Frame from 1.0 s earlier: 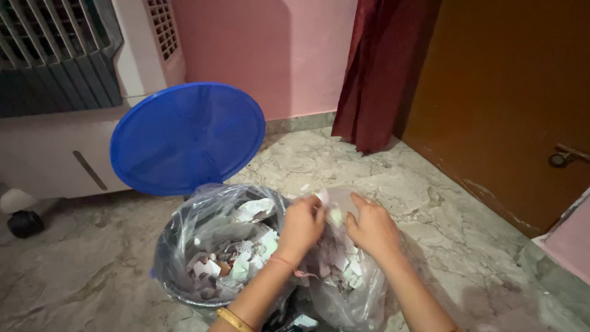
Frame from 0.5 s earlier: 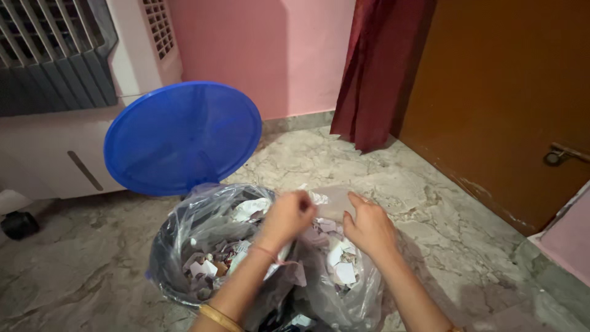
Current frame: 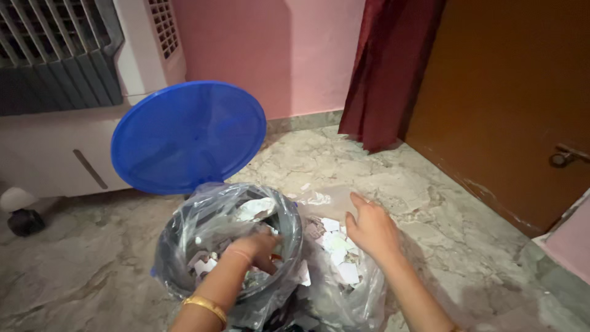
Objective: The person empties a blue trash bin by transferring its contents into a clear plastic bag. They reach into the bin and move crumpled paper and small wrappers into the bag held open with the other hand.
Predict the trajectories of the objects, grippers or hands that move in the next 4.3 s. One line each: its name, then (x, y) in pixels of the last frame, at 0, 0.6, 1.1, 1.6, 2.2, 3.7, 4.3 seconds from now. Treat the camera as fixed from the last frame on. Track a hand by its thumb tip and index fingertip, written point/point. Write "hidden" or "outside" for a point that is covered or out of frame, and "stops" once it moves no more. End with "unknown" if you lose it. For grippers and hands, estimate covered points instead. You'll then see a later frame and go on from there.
orange wrapper with paper scraps: (231, 267) (231, 267) (231, 267) (231, 267) (231, 267) (314, 226) (336, 231)
left hand: (274, 273)/(283, 245) (278, 279)/(264, 287) (271, 278)/(269, 279) (265, 281)/(264, 279) (279, 235)/(273, 238) (310, 213)/(304, 203) (329, 219)/(320, 207)

